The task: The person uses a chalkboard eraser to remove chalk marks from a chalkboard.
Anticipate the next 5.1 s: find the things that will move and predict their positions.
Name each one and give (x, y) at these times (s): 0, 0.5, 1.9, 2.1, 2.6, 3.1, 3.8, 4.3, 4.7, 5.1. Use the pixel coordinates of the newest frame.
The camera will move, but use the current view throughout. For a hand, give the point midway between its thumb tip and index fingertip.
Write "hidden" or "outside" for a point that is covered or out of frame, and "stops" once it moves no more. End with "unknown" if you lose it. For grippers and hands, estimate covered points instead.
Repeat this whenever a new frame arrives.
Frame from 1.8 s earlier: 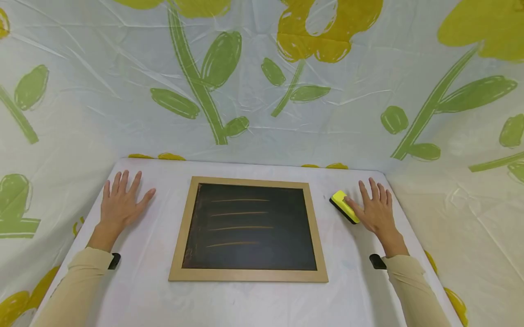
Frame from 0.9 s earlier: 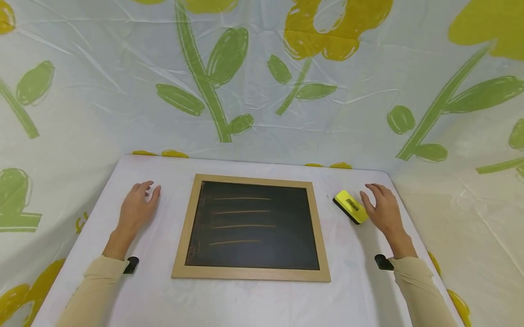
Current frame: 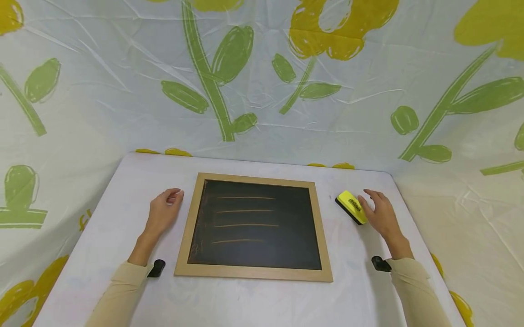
yellow chalkboard eraser: (352, 207) (352, 207) (347, 199) (345, 197) (334, 194) (320, 191) (298, 197) (290, 200) (289, 199) (282, 199)
left hand: (189, 191) (198, 193) (201, 197) stops
right hand: (371, 196) (363, 199) (357, 200) (354, 198) (343, 195) (328, 193) (305, 198) (297, 202) (294, 200) (287, 200)

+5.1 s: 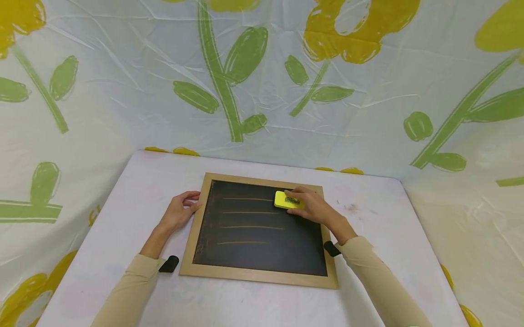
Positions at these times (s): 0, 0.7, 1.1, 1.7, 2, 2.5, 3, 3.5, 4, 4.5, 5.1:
yellow chalkboard eraser: (289, 201) (278, 199) (267, 199) (253, 196) (247, 195) (234, 195) (236, 195) (251, 197) (270, 198) (278, 197) (292, 201)
right hand: (295, 202) (284, 200) (274, 200) (259, 198) (254, 197) (241, 197) (242, 196) (258, 198) (277, 199) (284, 198) (300, 203)

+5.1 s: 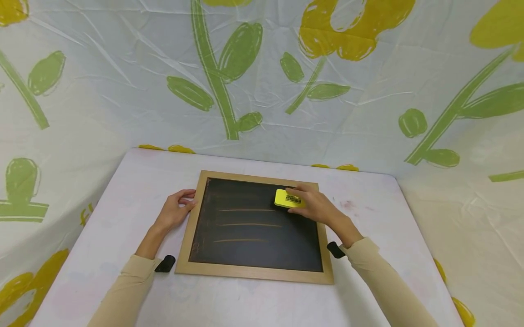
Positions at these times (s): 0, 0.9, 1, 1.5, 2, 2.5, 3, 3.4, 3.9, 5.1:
yellow chalkboard eraser: (289, 199) (294, 213) (293, 213) (287, 210) (278, 209) (270, 209) (258, 208) (247, 208) (232, 208) (245, 208)
right hand: (296, 201) (300, 214) (299, 214) (293, 213) (285, 212) (277, 210) (264, 210) (254, 210) (239, 209) (252, 210)

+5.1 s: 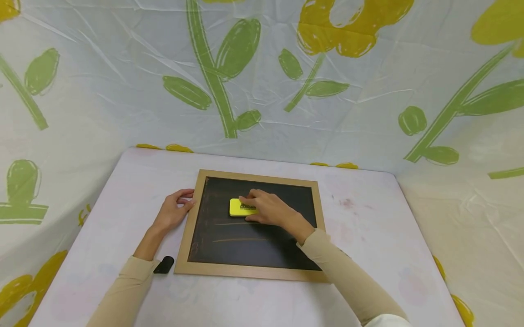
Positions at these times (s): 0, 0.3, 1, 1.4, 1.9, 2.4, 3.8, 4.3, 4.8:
yellow chalkboard eraser: (244, 208) (254, 207) (284, 209) (289, 209) (297, 215) (301, 225) (284, 225) (276, 223) (265, 221)
right hand: (251, 209) (260, 210) (291, 211) (295, 212) (304, 217) (307, 227) (290, 227) (282, 226) (270, 222)

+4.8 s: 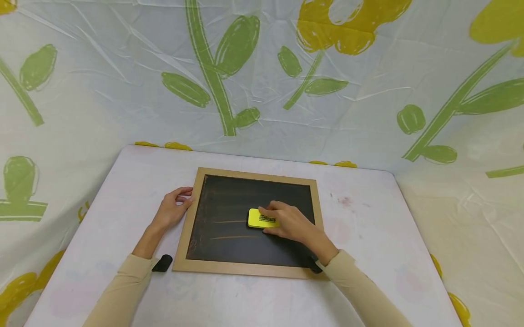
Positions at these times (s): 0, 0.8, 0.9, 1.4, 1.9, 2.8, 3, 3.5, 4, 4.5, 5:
yellow chalkboard eraser: (264, 219) (242, 218) (239, 219) (225, 220) (220, 219) (259, 221) (270, 221) (288, 223) (288, 225) (288, 238) (286, 241)
right hand: (269, 221) (248, 220) (245, 221) (231, 223) (227, 222) (265, 223) (277, 223) (294, 226) (293, 228) (293, 240) (290, 243)

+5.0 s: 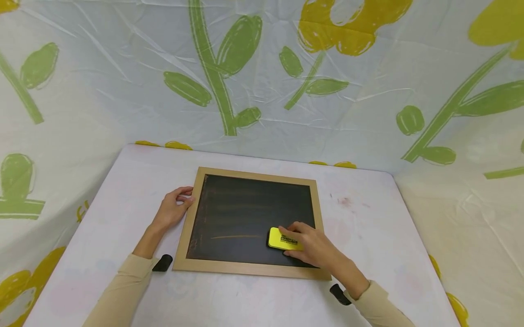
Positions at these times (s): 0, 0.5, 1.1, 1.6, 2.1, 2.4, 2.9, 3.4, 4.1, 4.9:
yellow chalkboard eraser: (286, 240) (274, 237) (256, 235) (240, 234) (228, 235) (222, 236) (220, 237) (231, 236) (261, 236) (283, 238)
right hand: (290, 242) (278, 239) (261, 237) (245, 237) (233, 238) (228, 239) (226, 239) (237, 239) (266, 238) (288, 241)

